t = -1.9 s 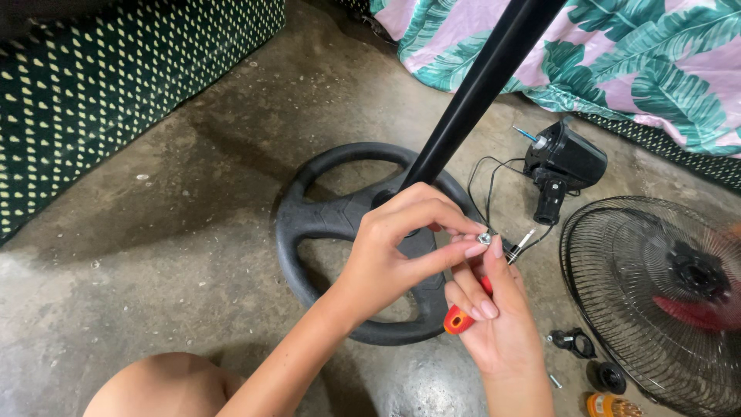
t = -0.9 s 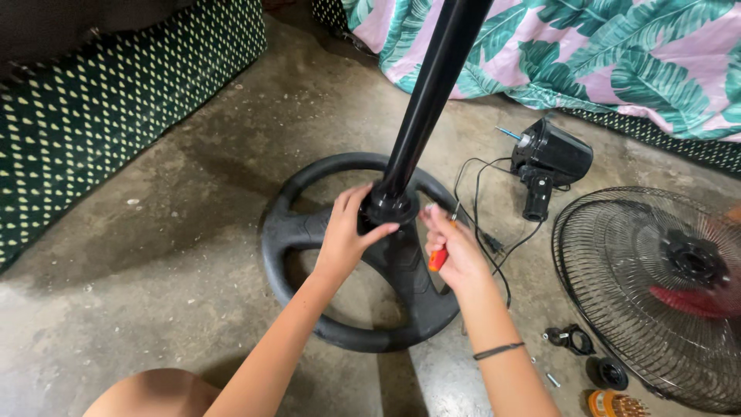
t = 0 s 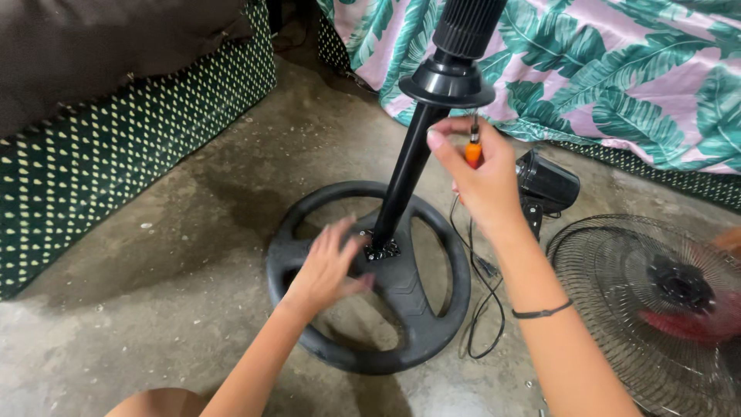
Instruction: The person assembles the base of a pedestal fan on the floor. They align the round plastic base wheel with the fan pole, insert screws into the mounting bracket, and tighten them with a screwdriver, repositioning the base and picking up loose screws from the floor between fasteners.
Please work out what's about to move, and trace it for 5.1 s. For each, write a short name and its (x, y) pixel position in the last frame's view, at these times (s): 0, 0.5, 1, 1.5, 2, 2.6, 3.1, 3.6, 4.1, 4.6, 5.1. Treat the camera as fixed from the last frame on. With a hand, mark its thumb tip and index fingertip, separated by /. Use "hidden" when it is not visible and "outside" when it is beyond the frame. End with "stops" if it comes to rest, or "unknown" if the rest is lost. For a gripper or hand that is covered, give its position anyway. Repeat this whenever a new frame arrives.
black round fan base with pole: (377, 264) (375, 262) (371, 261) (387, 246) (424, 228) (440, 193) hidden hidden hidden outside (545, 392)
red and orange screwdriver: (474, 153) (441, 188) (422, 185) (373, 106) (293, 94) outside hidden hidden hidden hidden hidden
black plastic pole collar: (446, 85) (414, 140) (405, 151) (338, 79) (254, 88) (220, 45) hidden hidden hidden hidden hidden
small silver nut: (432, 132) (399, 180) (383, 180) hidden hidden hidden hidden hidden hidden hidden hidden
left hand: (375, 278)/(369, 232) (354, 284)/(368, 248) (355, 281)/(367, 248) (360, 266)/(364, 233) (377, 266)/(355, 217) (382, 226)/(358, 195) unknown
right hand: (436, 143)/(441, 139) (404, 190)/(407, 179) (388, 189)/(388, 180) (336, 119)/(345, 116) (266, 120)/(283, 116) outside unknown

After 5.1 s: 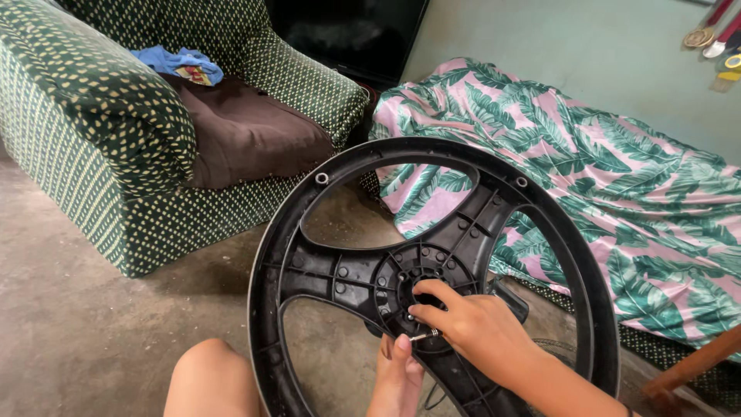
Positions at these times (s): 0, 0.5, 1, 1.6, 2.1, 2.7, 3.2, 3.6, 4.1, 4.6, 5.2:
black round fan base with pole: (426, 284) (441, 295) (442, 300) (444, 296) (447, 300) (453, 303) (454, 304) (449, 305) stops
red and orange screwdriver: (433, 334) (446, 341) (441, 349) (441, 342) (451, 343) (458, 354) (459, 356) (455, 359) (445, 352) (444, 352) (438, 350)
small silver nut: (411, 315) (424, 322) hidden hidden (433, 328) (438, 334) (439, 336) (436, 335) (432, 334) (428, 333) hidden
left hand: (402, 340)/(409, 311) (415, 341)/(420, 313) (412, 344)/(419, 321) (414, 342)/(421, 319) (418, 346)/(427, 322) (425, 351)/(433, 330) (425, 354)/(434, 332) (420, 352)/(428, 330) (414, 351)/(428, 338) (407, 348)/(424, 334) (402, 347)/(425, 339)
right hand: (440, 329)/(421, 313) (455, 332)/(433, 322) (451, 342)/(430, 325) (450, 336)/(437, 319) (445, 343)/(441, 325) (461, 354)/(447, 331) (448, 352)/(449, 335) (458, 355)/(438, 335) (438, 345)/(440, 331) (440, 345)/(430, 326) (453, 346)/(431, 331)

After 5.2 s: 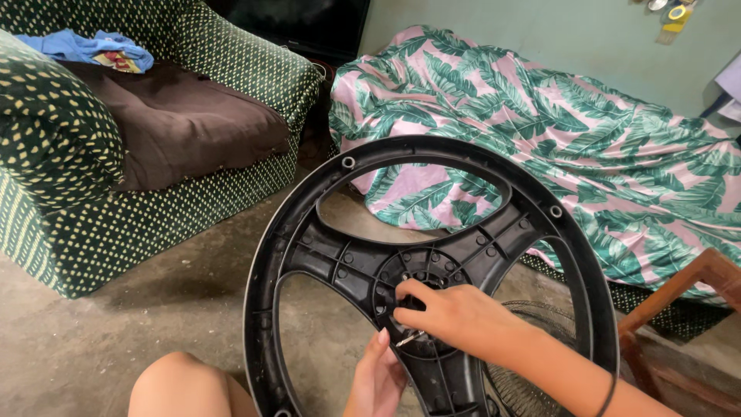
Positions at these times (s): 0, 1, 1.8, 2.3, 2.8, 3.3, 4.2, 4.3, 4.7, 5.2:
black round fan base with pole: (421, 281) (406, 288) (483, 221) (386, 244) (349, 266) (343, 261) (330, 290) stops
red and orange screwdriver: (417, 335) (476, 297) (476, 292) (429, 295) (395, 297) (369, 298) (367, 301) (362, 299) (352, 299) (365, 268)
black plastic pole collar: hidden hidden (307, 112) (394, 94) (341, 247) (335, 246) (334, 271) (334, 271) (335, 277) (348, 238)
left hand: (381, 334)/(404, 323) (361, 325)/(399, 319) (448, 235)/(448, 214) (360, 249)/(379, 218) (329, 279)/(339, 254) (324, 278)/(333, 251) (321, 296)/(330, 284) (316, 295)/(327, 283) (315, 299)/(326, 287) (328, 291)/(327, 285)
right hand: (432, 328)/(407, 316) (451, 287)/(473, 267) (476, 244)/(465, 243) (373, 222)/(357, 221) (346, 250)/(329, 244) (375, 281)/(360, 269) (375, 284)/(360, 287) (368, 282)/(352, 285) (352, 284)/(350, 285) (371, 248)/(369, 249)

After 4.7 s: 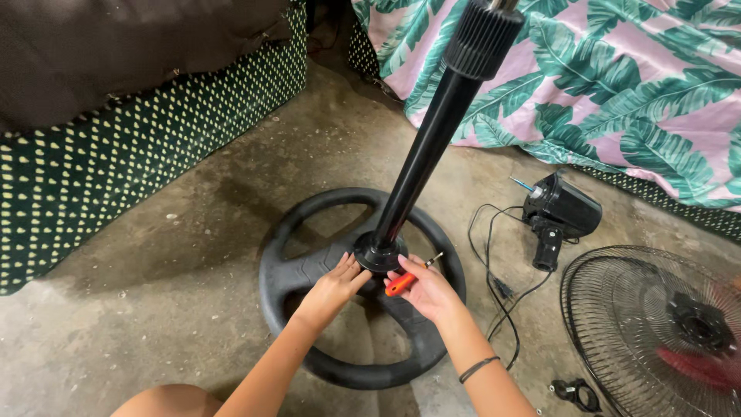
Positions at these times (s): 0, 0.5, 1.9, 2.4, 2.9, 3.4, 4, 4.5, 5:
red and orange screwdriver: (405, 280) (430, 247) (410, 271) (393, 254) (393, 251) (381, 255) (383, 253) (389, 258) (386, 260)
black plastic pole collar: (380, 253) (403, 203) (399, 200) (405, 200) (402, 206) (397, 206) (399, 208) (400, 216) (398, 220)
left hand: (352, 286)/(367, 269) (372, 279)/(368, 267) (377, 208)/(380, 201) (361, 256)/(373, 262) (337, 256)/(364, 265) stops
right hand: (404, 258)/(402, 258) (442, 215)/(437, 215) (401, 287)/(394, 267) (401, 254)/(392, 245) (397, 254)/(392, 236) (385, 257)/(380, 240) (386, 257)/(382, 239) (386, 256)/(387, 244) (390, 253)/(394, 236)

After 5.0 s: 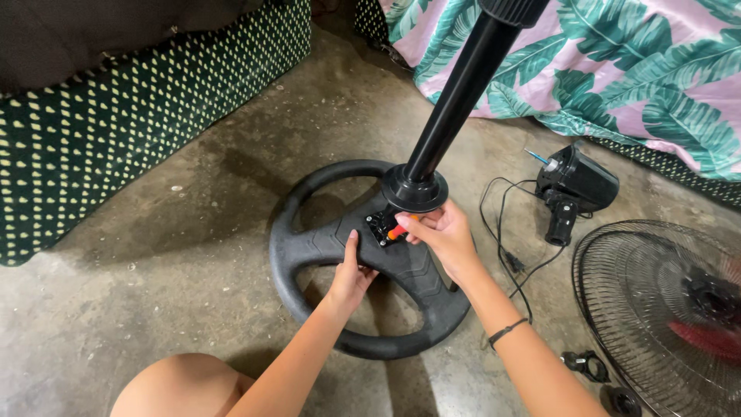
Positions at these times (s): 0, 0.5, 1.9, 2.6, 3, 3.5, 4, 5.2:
left hand: (354, 228)/(378, 238) (354, 229)/(377, 240) (354, 229)/(377, 242) (355, 229)/(376, 241) (353, 229)/(377, 243) (354, 229)/(377, 243) (353, 230)/(379, 246) (362, 252)/(334, 246)
right hand: (405, 221)/(409, 204) (406, 218)/(410, 205) (403, 226)/(400, 209) (394, 227)/(393, 209) (397, 229)/(397, 207) (404, 224)/(401, 206) stops

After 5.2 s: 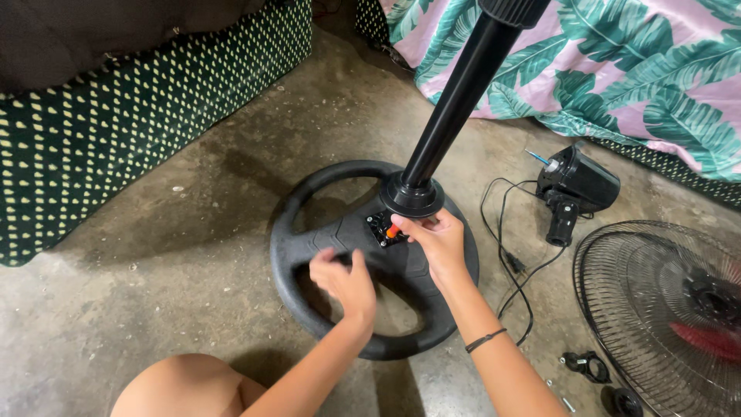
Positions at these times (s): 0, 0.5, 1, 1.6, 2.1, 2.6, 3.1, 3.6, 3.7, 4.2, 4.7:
black plastic pole collar: (412, 195) (411, 192) (420, 180) (417, 166) (419, 175) (416, 186) stops
left hand: (362, 251)/(334, 246) (400, 227)/(389, 217) (397, 230)/(394, 218) (355, 242)/(352, 241) (366, 234)/(379, 242) stops
right hand: (397, 222)/(405, 210) (430, 209)/(424, 206) (433, 219)/(432, 195) (400, 225)/(402, 208) (385, 221)/(382, 223) (403, 222)/(403, 209) (401, 217)/(404, 208) (397, 219)/(396, 207) (398, 216)/(397, 205) (392, 223)/(396, 208) (396, 226)/(402, 209)

